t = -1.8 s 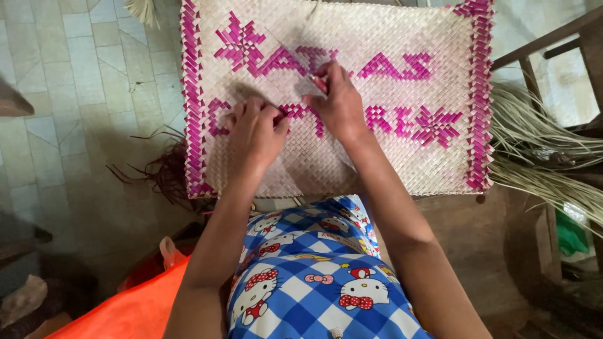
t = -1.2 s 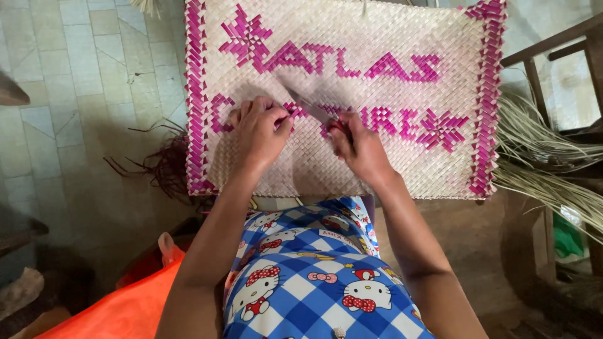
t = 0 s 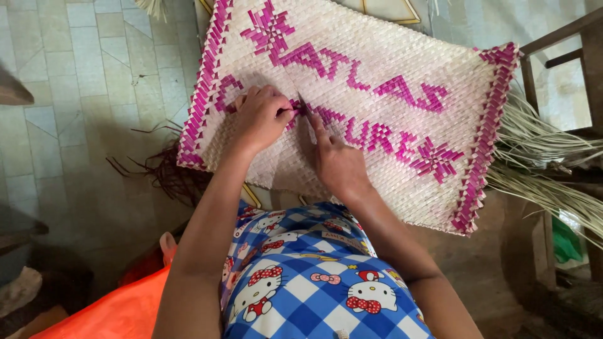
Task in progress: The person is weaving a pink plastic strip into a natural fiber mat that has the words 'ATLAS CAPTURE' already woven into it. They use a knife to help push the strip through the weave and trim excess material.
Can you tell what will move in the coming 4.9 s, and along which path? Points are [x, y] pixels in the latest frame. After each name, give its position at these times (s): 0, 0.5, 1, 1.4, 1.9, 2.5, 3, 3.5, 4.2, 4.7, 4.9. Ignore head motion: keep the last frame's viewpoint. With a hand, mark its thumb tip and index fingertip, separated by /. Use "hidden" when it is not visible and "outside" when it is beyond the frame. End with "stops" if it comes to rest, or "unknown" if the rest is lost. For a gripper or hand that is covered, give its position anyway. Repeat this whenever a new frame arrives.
red-handled knife: [310, 124] [308, 121] [315, 125] [341, 127] [350, 99] [344, 111] [345, 126] [343, 125] [341, 131] stops
long pink weaving strip: [290, 110] [293, 108] [301, 111] [184, 44] [225, 102] [228, 163] [268, 78] [288, 94] [281, 100] [295, 101] [288, 86]
left hand: [291, 115]/[286, 114] [292, 112]/[287, 115] [300, 115]/[296, 119] [178, 51]/[181, 39] [232, 110]/[227, 112] [301, 116]/[297, 112] [272, 85]/[269, 92] [292, 111]/[289, 101] [283, 107]/[292, 109] [294, 105]/[299, 105] [289, 99]/[289, 94]
right hand: [319, 146]/[314, 114] [320, 150]/[312, 115] [323, 153]/[315, 115] [343, 136]/[349, 105] [345, 111]/[347, 96] [344, 120]/[344, 106] [348, 135]/[344, 120] [347, 133]/[344, 120] stops

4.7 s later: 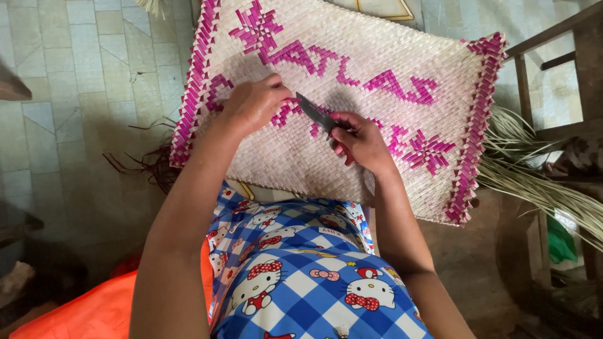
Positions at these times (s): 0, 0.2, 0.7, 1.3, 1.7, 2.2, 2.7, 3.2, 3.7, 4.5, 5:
red-handled knife: [331, 125] [331, 125] [331, 120] [392, 132] [425, 148] [393, 140] [397, 135] [394, 134] [394, 133] [385, 128] [368, 132]
long pink weaving strip: [285, 99] [278, 84] [238, 129] [205, 150] [179, 144] [228, 144] [219, 169] [214, 168] [207, 167] [206, 167] [228, 171]
left hand: [284, 102]/[289, 102] [280, 97]/[279, 92] [279, 94]/[276, 87] [215, 67]/[213, 51] [195, 92]/[181, 102] [250, 100]/[259, 82] [304, 150]/[316, 134] [301, 151]/[315, 134] [290, 134]/[300, 117] [293, 132]/[308, 119] [310, 177]/[295, 183]
right hand: [335, 131]/[331, 120] [334, 132]/[330, 119] [331, 129]/[331, 111] [391, 146]/[396, 126] [412, 162]/[424, 145] [384, 156]/[403, 138] [386, 146]/[407, 132] [385, 147]/[406, 132] [386, 147]/[406, 134] [377, 143]/[399, 126] [364, 151]/[383, 131]

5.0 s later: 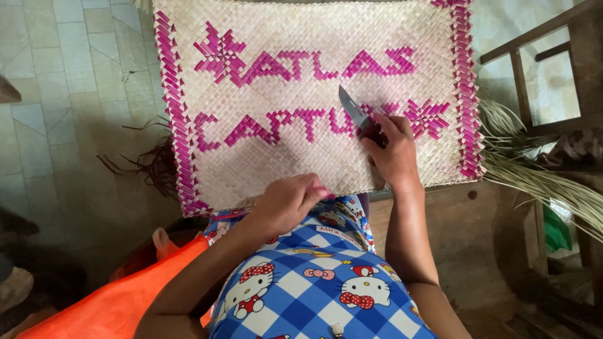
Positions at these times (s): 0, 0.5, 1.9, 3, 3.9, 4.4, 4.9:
red-handled knife: [365, 124] [368, 116] stops
long pink weaving strip: [247, 210] [309, 173] [307, 168] [313, 139] [350, 78] [348, 69] [278, 174]
left hand: [327, 190]/[313, 198] [309, 178]/[312, 178] [165, 220]/[172, 217] [103, 190]/[99, 190] [276, 177]/[272, 176] [286, 179]/[285, 169] [245, 159]/[247, 151]
right hand: [366, 142]/[378, 117] [366, 132]/[379, 114] [438, 127]/[438, 127] [534, 129]/[542, 129] [300, 187]/[296, 190] [296, 188]/[297, 194] [300, 188]/[300, 187]

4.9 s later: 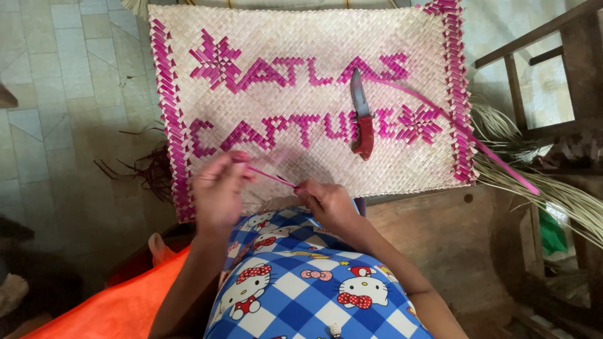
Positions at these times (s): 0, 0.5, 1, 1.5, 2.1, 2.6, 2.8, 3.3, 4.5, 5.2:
long pink weaving strip: [275, 178] [188, 184] [220, 155] [291, 181] [321, 161] [324, 158] [369, 122] [367, 104] [438, 91] [397, 73]
thin pink strip piece: hidden [79, 274] [186, 168] [190, 198] [149, 159] [200, 217] [199, 216] [199, 220] hidden hidden
left hand: [241, 164]/[243, 156] outside/[6, 169] [171, 179]/[182, 150] [265, 185]/[266, 182] [134, 174]/[144, 169] [298, 198]/[295, 198] [295, 195]/[291, 198] [290, 196]/[287, 200] [260, 159]/[263, 155] [291, 155]/[296, 139]
right hand: [298, 192]/[297, 191] [310, 194]/[308, 195] [320, 192]/[319, 193] [355, 191]/[343, 189] [479, 154]/[478, 151] [309, 190]/[308, 191] [312, 182]/[310, 187] [321, 182]/[321, 185] [423, 116]/[423, 114] [329, 107]/[330, 111]

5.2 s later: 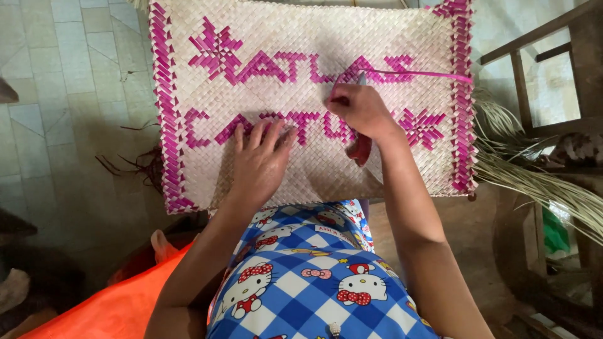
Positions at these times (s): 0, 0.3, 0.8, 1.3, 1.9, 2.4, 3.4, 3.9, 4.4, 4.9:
long pink weaving strip: [400, 73] [395, 89] [394, 88] [394, 100] [396, 72] [402, 46] [398, 68] [397, 50] stops
left hand: [286, 150]/[292, 134] [287, 148]/[293, 134] [281, 148]/[285, 137] [281, 148]/[284, 136] [278, 134]/[286, 125] [273, 136]/[273, 120] [268, 137]/[278, 131] [254, 136]/[269, 135] [267, 135]/[284, 122] [282, 135]/[293, 127]
right hand: [328, 104]/[329, 108] [313, 116]/[314, 113] [309, 119]/[317, 114] [310, 117]/[318, 113] [313, 100]/[318, 98] [331, 79]/[330, 80] [316, 114]/[327, 112] [313, 120]/[329, 112] stops

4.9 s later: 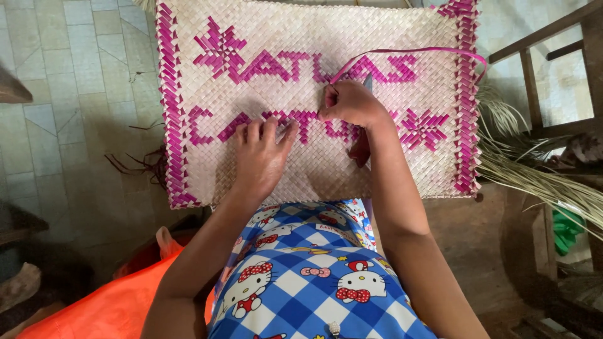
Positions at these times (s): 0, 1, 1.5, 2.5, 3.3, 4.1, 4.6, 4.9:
long pink weaving strip: [403, 51] [403, 81] [402, 63] [401, 70] [396, 99] [397, 104] stops
right hand: [316, 120]/[332, 110] [326, 71]/[311, 86] [345, 89]/[339, 86] [353, 100]/[333, 99] [318, 129]/[312, 128] [319, 129]/[308, 124] stops

